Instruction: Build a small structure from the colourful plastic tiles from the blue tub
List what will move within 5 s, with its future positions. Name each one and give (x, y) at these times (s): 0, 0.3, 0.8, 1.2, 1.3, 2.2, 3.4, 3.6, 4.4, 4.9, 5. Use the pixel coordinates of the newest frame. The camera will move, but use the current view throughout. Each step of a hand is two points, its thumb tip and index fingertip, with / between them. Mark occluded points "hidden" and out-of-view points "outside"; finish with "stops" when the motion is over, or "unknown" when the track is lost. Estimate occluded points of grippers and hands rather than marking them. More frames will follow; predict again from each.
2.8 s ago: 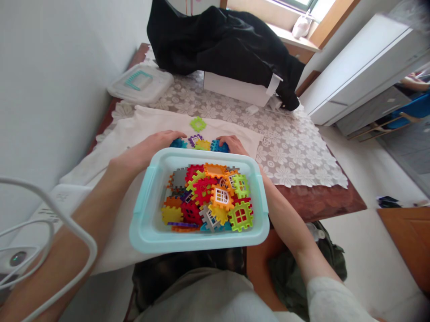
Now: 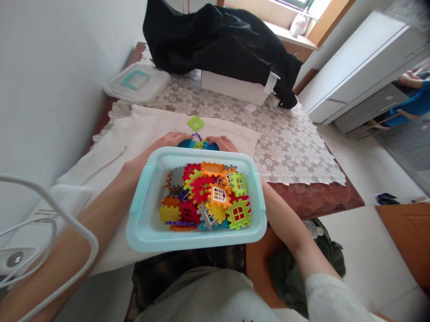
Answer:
bunch of blue, teal and purple tiles: (188, 144) (182, 143) (191, 141) (184, 140) (185, 139) (195, 144) (196, 144) (195, 142) (194, 130) (195, 129) (194, 125)
bunch of blue and yellow tiles: (211, 146) (218, 144) (217, 143) (225, 139) (226, 138) (214, 145) (219, 144) (218, 144) (219, 144) (219, 144) (225, 139)
left hand: (185, 155)/(193, 140) (183, 154)/(188, 138) (197, 147)/(197, 133) (190, 145)/(187, 132) (191, 145)/(189, 131) (196, 154)/(203, 141) (197, 155)/(203, 140) (199, 151)/(204, 138) (201, 136)/(199, 124) (200, 133)/(201, 122) (198, 127)/(199, 117)
right hand: (208, 158)/(206, 145) (214, 151)/(216, 142) (212, 149)/(214, 139) (218, 141)/(224, 137) (219, 139)/(224, 137) (208, 152)/(213, 142) (214, 147)/(211, 134) (213, 147)/(209, 136) (213, 147)/(212, 138) (212, 146)/(210, 136) (216, 140)/(214, 133)

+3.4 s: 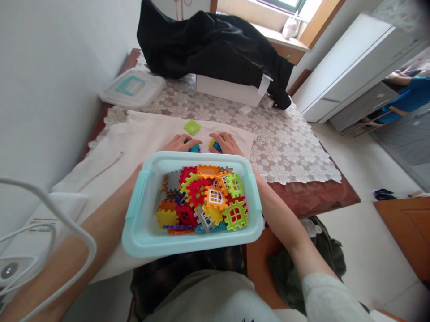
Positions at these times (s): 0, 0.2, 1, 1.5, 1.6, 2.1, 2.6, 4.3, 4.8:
light blue plastic tub of tiles: (193, 203) (193, 203) (193, 203) (193, 203) (193, 203) (193, 203) (193, 203) (176, 146) (153, 124)
bunch of blue, teal and purple tiles: (193, 147) (192, 145) (191, 133) (192, 132) (190, 128) (194, 132) (185, 187) hidden hidden
bunch of blue and yellow tiles: (216, 146) (215, 146) (216, 146) (216, 146) (221, 141) (248, 154) (230, 186) hidden hidden
lime green square tile: (192, 127) (192, 127) (196, 128) (198, 129) (196, 124) (209, 129) hidden hidden hidden
left hand: (195, 157)/(201, 143) (197, 153)/(201, 141) (198, 139)/(196, 127) (196, 135)/(197, 125) (194, 130)/(195, 120) (203, 130)/(213, 127) (206, 191)/(207, 179) (138, 116)/(126, 102) (99, 105)/(80, 107)
right hand: (211, 149)/(207, 137) (210, 149)/(206, 139) (210, 150)/(208, 140) (209, 148)/(206, 139) (213, 142)/(210, 135) (244, 166)/(225, 150) (214, 201)/(197, 182) (231, 156)/(223, 121) (216, 148)/(206, 129)

